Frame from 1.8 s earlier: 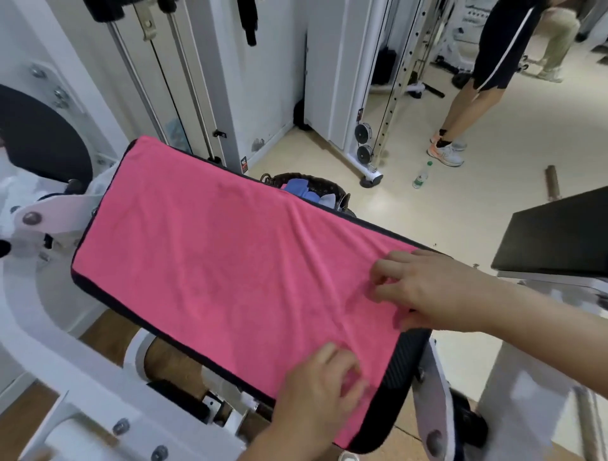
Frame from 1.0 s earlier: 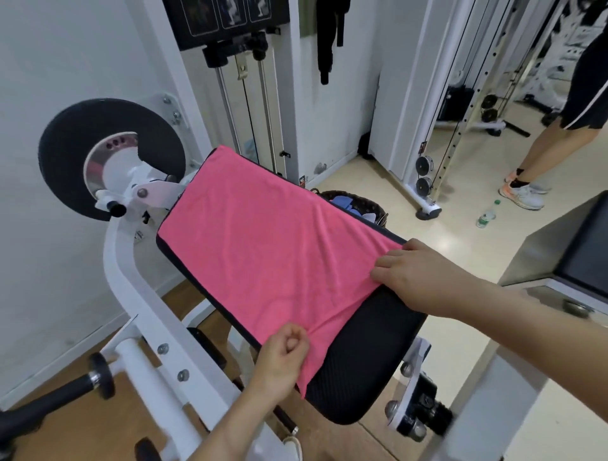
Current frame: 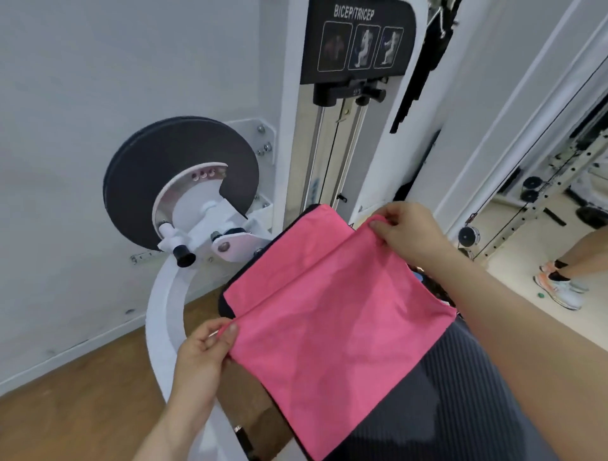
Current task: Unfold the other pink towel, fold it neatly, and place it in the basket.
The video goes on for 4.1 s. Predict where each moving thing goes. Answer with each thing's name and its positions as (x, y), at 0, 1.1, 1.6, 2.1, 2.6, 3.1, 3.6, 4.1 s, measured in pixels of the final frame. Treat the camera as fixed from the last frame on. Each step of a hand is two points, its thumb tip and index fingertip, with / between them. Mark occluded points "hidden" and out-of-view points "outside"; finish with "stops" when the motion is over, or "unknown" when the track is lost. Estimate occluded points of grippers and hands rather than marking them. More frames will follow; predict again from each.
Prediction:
pink towel: (334, 323) (324, 299) (322, 302) (323, 351) outside (377, 390) (377, 367) (382, 365)
left hand: (237, 326)/(239, 322) (235, 298)/(230, 282) (216, 285)/(218, 279) (168, 254)/(180, 258) (292, 319)/(300, 317) (349, 251)/(354, 249) (354, 238)/(359, 235) (283, 318)/(286, 310)
right hand: (374, 222)/(368, 228) (324, 210)/(322, 209) (343, 210)/(338, 211) (470, 314)/(463, 306) outside (508, 374)/(495, 375) (515, 350)/(503, 352) outside/(402, 459)

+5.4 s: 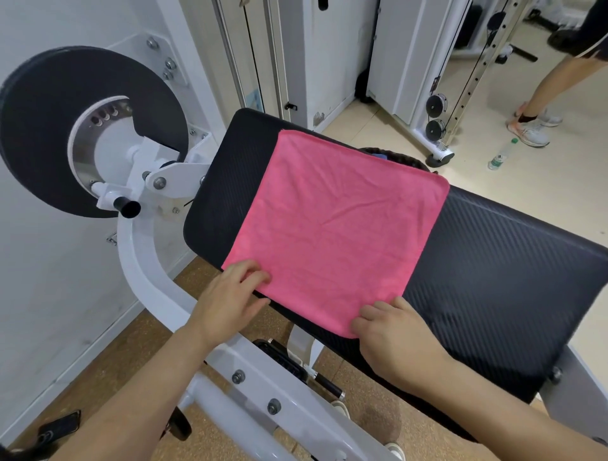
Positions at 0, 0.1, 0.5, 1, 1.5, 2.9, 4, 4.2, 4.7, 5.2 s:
pink towel: (337, 231) (336, 228) (338, 229) (325, 238) (328, 221) (283, 141) (348, 257) (343, 259) (345, 261) (348, 246)
left hand: (265, 302)/(265, 279) (264, 295)/(266, 274) (237, 281)/(250, 272) (223, 249)/(235, 246) (251, 179)/(254, 176) (203, 209)/(206, 192) (357, 303)/(331, 265) (362, 302)/(325, 258) (284, 301)/(279, 292) (282, 297)/(272, 293)
right hand: (373, 345)/(369, 349) (368, 330)/(360, 333) (383, 304)/(375, 307) (401, 259)/(396, 259) (415, 183)/(408, 184) (389, 85)/(372, 82) (345, 193)/(336, 187) (339, 233)/(325, 210) (338, 207)/(313, 221) (287, 311)/(293, 262)

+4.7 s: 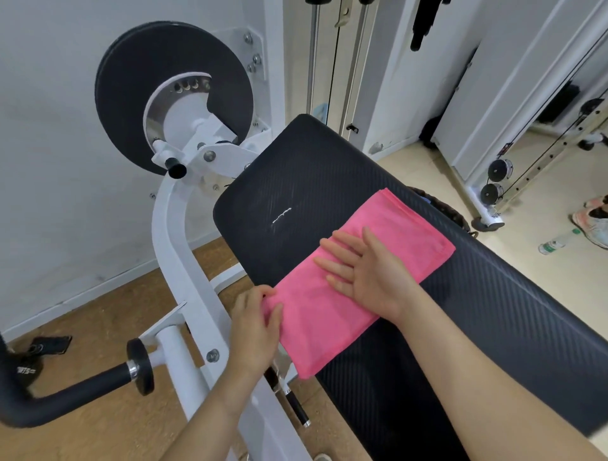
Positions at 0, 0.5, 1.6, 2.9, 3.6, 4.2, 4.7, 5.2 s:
pink towel: (350, 283) (357, 270) (352, 269) (367, 253) (368, 250) (373, 280) (382, 375) (376, 372)
left hand: (279, 301)/(277, 290) (278, 296)/(270, 289) (305, 271)/(305, 276) (365, 215)/(360, 206) (335, 291)/(347, 260) (343, 312)/(351, 306) (368, 394)/(358, 397) (346, 375)/(352, 368)
right hand: (360, 228)/(332, 234) (277, 308)/(299, 266) (367, 283)/(352, 271) (382, 269)/(390, 239) (366, 297)/(386, 264) (388, 340)/(392, 325) (398, 435)/(398, 431) (400, 397)/(408, 383)

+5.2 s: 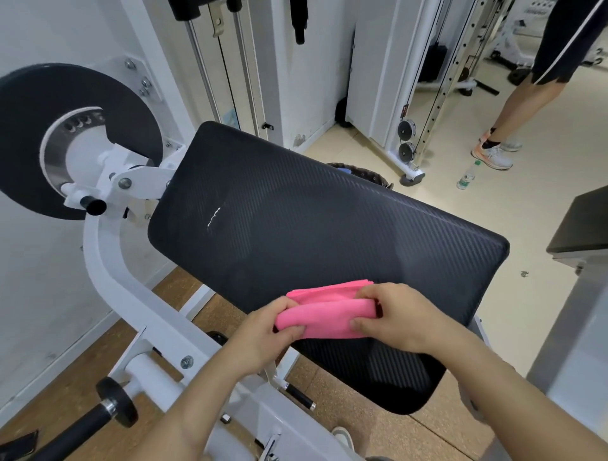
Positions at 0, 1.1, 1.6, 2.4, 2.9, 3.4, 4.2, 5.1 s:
pink towel: (327, 312) (333, 302) (338, 326) outside hidden outside outside (516, 136)
left hand: (305, 324)/(308, 317) (324, 335)/(325, 299) (327, 327)/(333, 318) outside unknown
right hand: (348, 321)/(353, 310) (363, 338)/(351, 294) (353, 293)/(354, 286) outside unknown

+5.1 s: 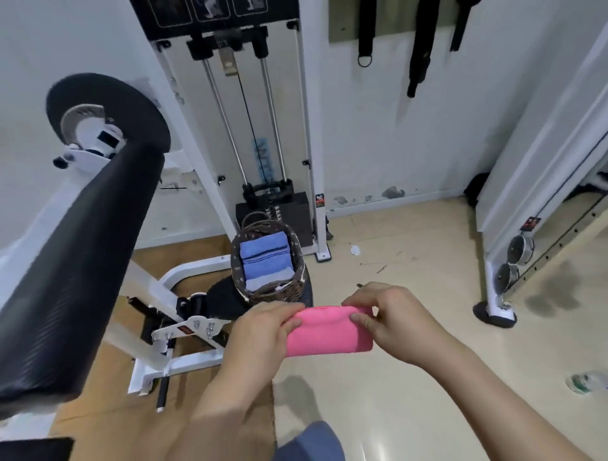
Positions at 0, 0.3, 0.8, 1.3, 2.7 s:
pink towel: (327, 330) (291, 273) (266, 258) stops
left hand: (299, 316)/(305, 305) (263, 260)/(269, 254) (251, 253)/(252, 253) (260, 276)/(257, 266) (269, 262)/(264, 244)
right hand: (354, 315)/(340, 309) (308, 263)/(303, 259) (280, 247)/(275, 248) (285, 258)/(279, 247) (275, 246)/(279, 242)

